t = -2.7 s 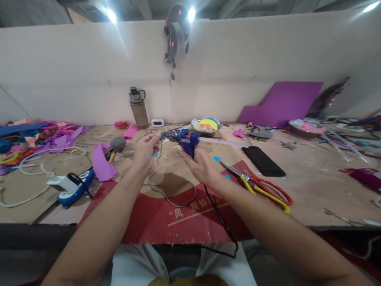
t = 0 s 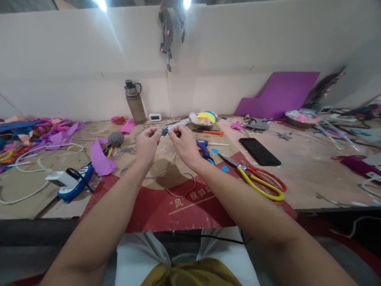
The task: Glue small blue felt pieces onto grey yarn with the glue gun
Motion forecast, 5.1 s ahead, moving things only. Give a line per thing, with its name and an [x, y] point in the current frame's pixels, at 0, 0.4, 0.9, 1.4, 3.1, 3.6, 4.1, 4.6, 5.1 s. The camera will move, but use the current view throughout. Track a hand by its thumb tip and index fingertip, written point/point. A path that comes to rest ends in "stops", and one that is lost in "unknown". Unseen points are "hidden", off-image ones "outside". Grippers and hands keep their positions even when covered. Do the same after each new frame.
grey yarn strand with blue felt tip: [165, 132] [166, 132] [169, 136] [171, 139] [142, 126] [117, 126] [150, 131] [159, 132] [157, 130]
left hand: [162, 129]/[162, 132] [164, 131]/[163, 132] [168, 132]/[167, 135] [172, 139]/[172, 138] unknown
right hand: [170, 131]/[171, 136] [172, 131]/[173, 135] [174, 134]/[174, 137] [174, 138]/[176, 141] [173, 131]/[175, 135] [208, 105]/[201, 108] [204, 117]/[202, 119] [196, 137]/[192, 138] [216, 151]/[215, 153]

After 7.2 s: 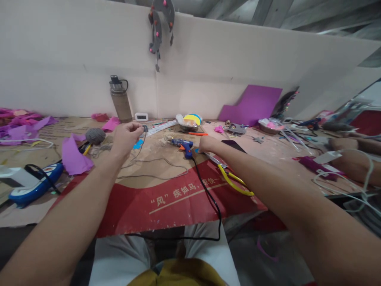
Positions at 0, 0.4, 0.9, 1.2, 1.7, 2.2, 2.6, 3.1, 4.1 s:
grey yarn strand with blue felt tip: [145, 129] [142, 127] [138, 125] [137, 125] [152, 130] [155, 130] [155, 130] [155, 129] [148, 128]
left hand: [144, 128]/[143, 130] [140, 127]/[139, 128] [136, 124]/[136, 125] [135, 123]/[134, 123] [147, 130]/[149, 129] [153, 131]/[153, 133] [153, 131]/[153, 133] [155, 131]/[153, 134] [147, 128]/[147, 130]

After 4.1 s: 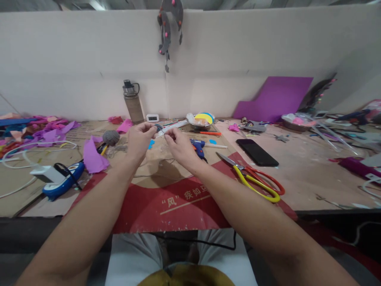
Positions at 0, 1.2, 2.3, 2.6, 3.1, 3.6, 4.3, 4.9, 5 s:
blue hot glue gun: [198, 146] hidden [184, 127] [183, 128] [183, 127] [182, 129] [191, 126] [204, 142] [206, 145]
grey yarn strand with blue felt tip: [158, 128] [138, 118] [156, 125] [157, 125] [156, 125] [157, 127] [153, 126] [164, 129] [165, 130]
left hand: [157, 128]/[157, 129] [138, 117]/[135, 121] [156, 126]/[153, 128] [158, 126]/[155, 128] [156, 126]/[154, 128] [158, 127]/[155, 129] [153, 127]/[149, 129] [162, 131]/[162, 131] [162, 132]/[163, 132]

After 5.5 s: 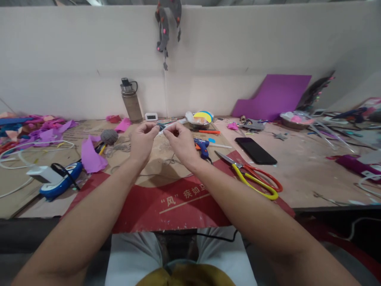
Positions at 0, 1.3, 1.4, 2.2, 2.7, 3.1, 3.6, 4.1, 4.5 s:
grey yarn strand with blue felt tip: [161, 127] [170, 130] [169, 130] [168, 137] [163, 134] [165, 134] [166, 137] [164, 131] [163, 130]
left hand: [159, 127]/[159, 128] [166, 128]/[168, 129] [165, 128]/[168, 129] [167, 136]/[168, 137] [161, 135]/[162, 135] [164, 133]/[164, 135] [167, 136]/[166, 137] [162, 129]/[163, 132] [162, 128]/[161, 131]
right hand: [165, 130]/[167, 133] [174, 129]/[175, 132] [174, 129]/[175, 133] [171, 137]/[171, 139] [168, 139]/[169, 132] [168, 134]/[170, 136] [169, 135]/[170, 139] stops

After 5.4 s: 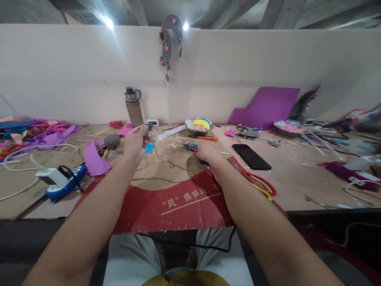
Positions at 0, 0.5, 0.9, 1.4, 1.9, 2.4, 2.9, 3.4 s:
blue hot glue gun: [194, 149] [193, 130] [183, 110] [181, 135] stops
grey yarn strand with blue felt tip: [149, 126] [151, 130] [154, 133] [155, 136] stops
left hand: [149, 127]/[148, 128] [151, 129]/[148, 131] [154, 134]/[151, 135] [155, 135]/[154, 136] [157, 135]/[156, 137] stops
right hand: [198, 153]/[198, 152] [189, 142]/[188, 138] [180, 124]/[179, 116] [176, 143]/[177, 140] [175, 146]/[175, 141] [175, 146]/[175, 140] [176, 146]/[176, 138] [177, 145]/[177, 137]

